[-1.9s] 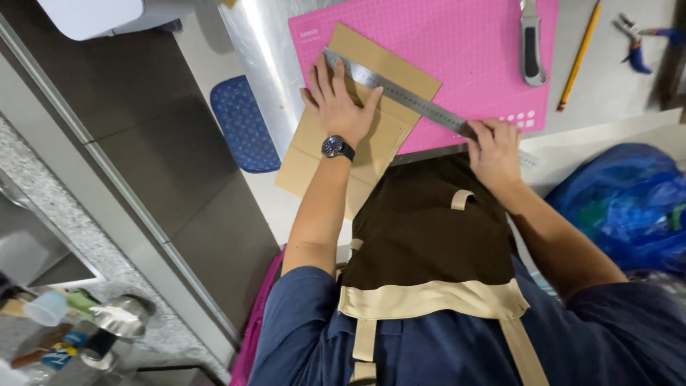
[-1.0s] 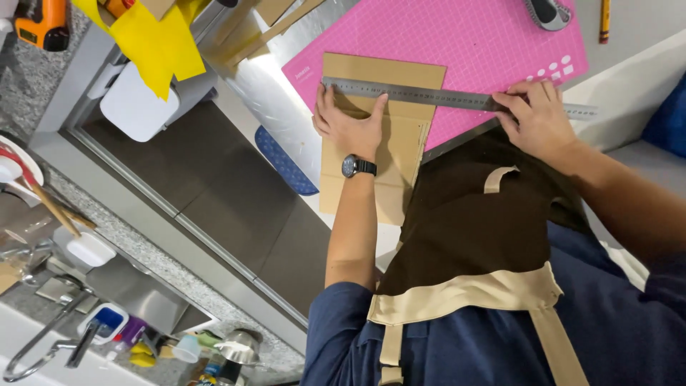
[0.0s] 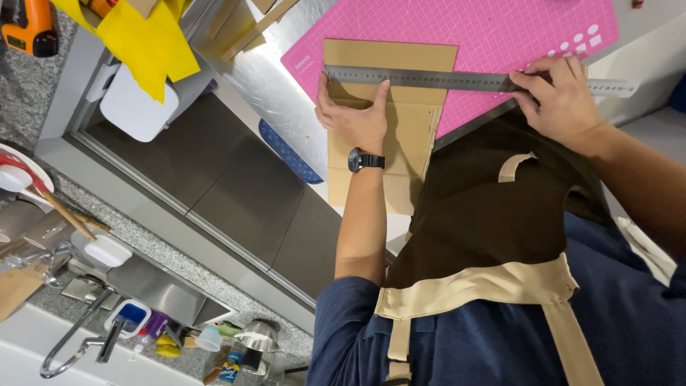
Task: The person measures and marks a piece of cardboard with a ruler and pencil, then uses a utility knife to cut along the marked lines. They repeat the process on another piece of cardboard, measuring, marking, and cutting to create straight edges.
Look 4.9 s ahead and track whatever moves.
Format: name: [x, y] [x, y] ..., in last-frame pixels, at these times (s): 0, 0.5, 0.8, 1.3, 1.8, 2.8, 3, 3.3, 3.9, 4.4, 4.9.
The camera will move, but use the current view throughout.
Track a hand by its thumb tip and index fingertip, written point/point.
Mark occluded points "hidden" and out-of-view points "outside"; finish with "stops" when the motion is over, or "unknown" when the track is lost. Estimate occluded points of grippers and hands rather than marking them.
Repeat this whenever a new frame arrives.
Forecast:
long steel ruler: [477, 81] [480, 82] [480, 83] [479, 84] [483, 84] [487, 83] [486, 85] [477, 79] [444, 78] [445, 76] [449, 75]
left hand: [387, 80]/[320, 80] [357, 82]/[321, 83] [351, 83]/[319, 82] [352, 83]/[319, 84] [353, 85]/[320, 84] [365, 83]/[324, 80] [388, 82]/[325, 76] [390, 73]/[337, 70] [407, 80]/[328, 69] [405, 73]/[329, 69] [408, 74]/[331, 69]
right hand: [515, 89]/[514, 75] [514, 89]/[514, 76] [514, 89]/[515, 77] [514, 90]/[516, 75] [513, 91]/[516, 77] [514, 90]/[518, 76] [512, 91]/[515, 77] [509, 89]/[510, 78] [518, 61]/[525, 23] outside outside

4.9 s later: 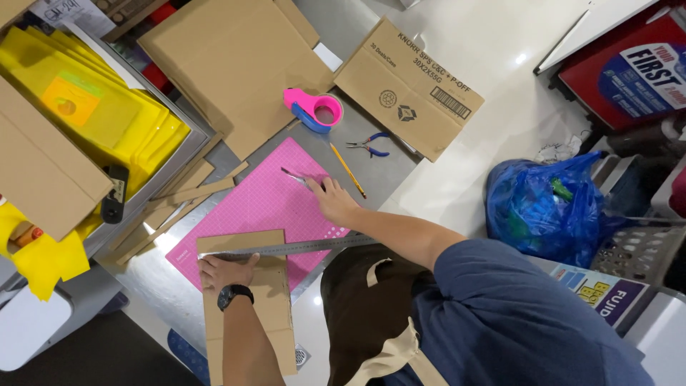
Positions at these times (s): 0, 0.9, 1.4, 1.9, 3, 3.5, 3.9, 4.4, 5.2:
long steel ruler: [288, 249] [279, 250] [258, 259] [252, 262] [274, 250] [277, 249] [254, 259] [239, 259] [246, 255]
silver and black utility knife: [309, 183] [210, 243] [194, 263] [194, 268] [276, 244] [301, 237] [214, 253] [206, 259] [227, 251]
left hand: [257, 252]/[204, 258] [256, 264]/[207, 262] [257, 262]/[206, 257] [237, 268]/[203, 258] [252, 254]/[201, 256] [250, 255]/[194, 257] [256, 257]/[206, 258] [236, 265]/[203, 257] [239, 261]/[204, 256]
right hand: [319, 199]/[307, 181] [236, 244]/[218, 228] [223, 256]/[203, 252] [220, 260]/[197, 258] [299, 245]/[269, 243] [319, 241]/[297, 231] [242, 260]/[208, 250] [217, 259]/[194, 255] [238, 256]/[211, 249]

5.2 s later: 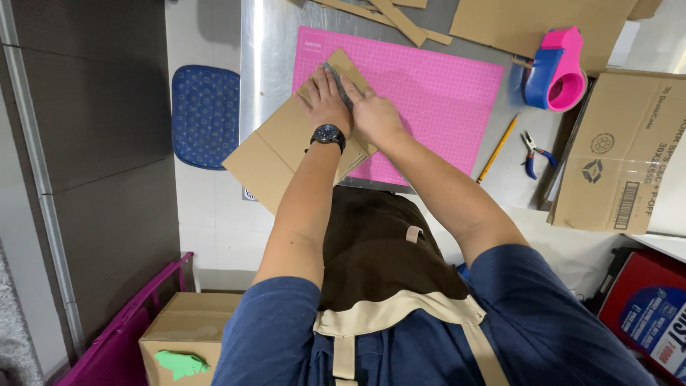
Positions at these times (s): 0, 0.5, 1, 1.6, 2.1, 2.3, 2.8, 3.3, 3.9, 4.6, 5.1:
creased brown cardboard sheet: [303, 136] [303, 136] [303, 136] [314, 139] [307, 138] [305, 141] [311, 129] [223, 64] [347, 112] stops
long steel ruler: [353, 112] [379, 139] [386, 146] [395, 132] [371, 86] [366, 85] [403, 108] [381, 141] [437, 138] [402, 137] [419, 127]
silver and black utility knife: [349, 92] [384, 131] [445, 140] [463, 120] stops
left hand: [342, 110]/[326, 70] [362, 121]/[327, 69] [362, 122]/[325, 70] [271, 137]/[217, 130] [267, 182]/[268, 184] [262, 182]/[262, 183] [208, 187]/[238, 189] [193, 115]/[172, 102] [325, 69]/[323, 56] [318, 108]/[302, 79] [279, 156]/[248, 150]
right hand: [356, 109]/[344, 76] [398, 153]/[383, 122] [449, 135]/[447, 160] [411, 167]/[418, 148] [383, 123]/[394, 113] [370, 128]/[387, 126] [388, 149]/[406, 158] [398, 175]/[405, 170] [432, 184]/[446, 171] [399, 151]/[407, 134] [419, 141]/[428, 126]

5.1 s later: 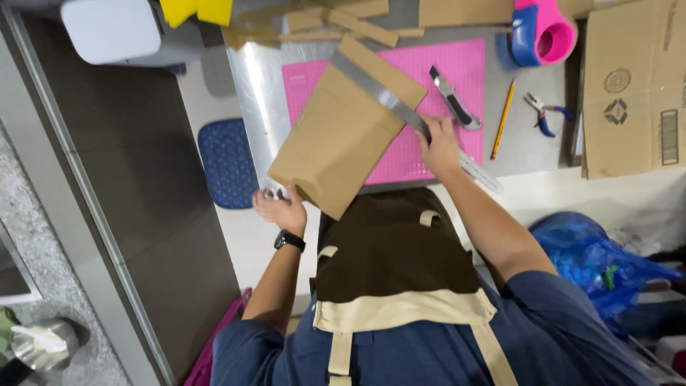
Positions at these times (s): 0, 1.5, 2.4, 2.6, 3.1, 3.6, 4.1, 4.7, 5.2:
long steel ruler: [413, 119] [383, 147] [392, 153] [393, 153] [395, 156] stops
left hand: [291, 183]/[263, 186] [347, 127]/[305, 97] [348, 125]/[309, 96] [348, 126]/[310, 95] [352, 126]/[313, 97] stops
right hand: [416, 133]/[420, 116] [414, 175]/[421, 165] stops

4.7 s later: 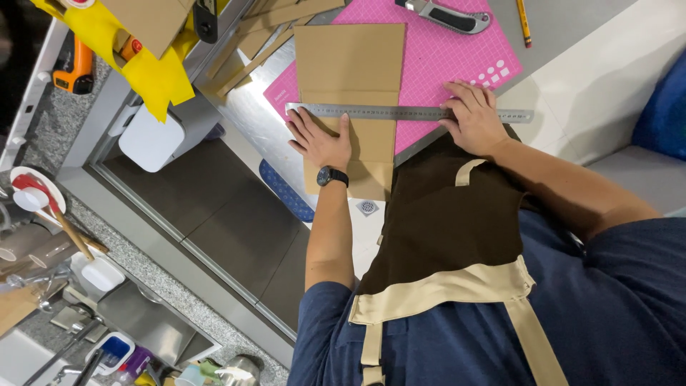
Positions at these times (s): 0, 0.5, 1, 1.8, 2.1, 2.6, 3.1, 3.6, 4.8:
long steel ruler: [408, 113] [409, 113] [409, 113] [402, 114] [394, 115] [391, 115] [387, 117] [403, 122] [393, 116]
silver and black utility knife: [444, 14] [444, 14] [444, 14] [444, 14] [444, 14] [444, 14] [428, 37] [319, 105] [386, 105]
left hand: [347, 111]/[298, 107] [347, 111]/[298, 108] [346, 113]/[298, 108] [350, 111]/[309, 111] [360, 115]/[306, 113] [358, 115]/[305, 113] [356, 119]/[305, 115] [348, 118]/[302, 115] [355, 114]/[305, 111]
right hand: [438, 120]/[443, 105] [438, 121]/[444, 105] [437, 121]/[443, 105] [436, 122]/[441, 106] [455, 74]/[452, 59] outside [426, 44]/[420, 20] [331, 111]/[313, 94] [403, 111]/[371, 105]

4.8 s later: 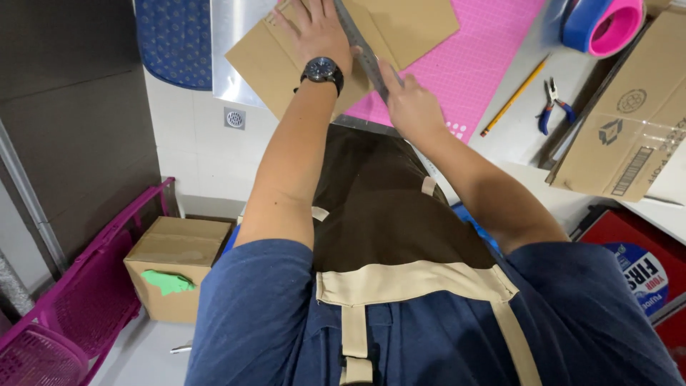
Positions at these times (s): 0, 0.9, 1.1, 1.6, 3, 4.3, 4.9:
long steel ruler: [382, 88] [369, 94] [362, 89] [358, 89] [366, 102] stops
silver and black utility knife: [392, 75] [394, 137] [394, 137] stops
left hand: [356, 48]/outside [340, 55]/outside [339, 58]/outside [340, 58]/outside [286, 28]/outside stops
right hand: [397, 94]/[384, 61] [395, 145]/[403, 138] [390, 146]/[404, 133] [387, 147]/[401, 137] stops

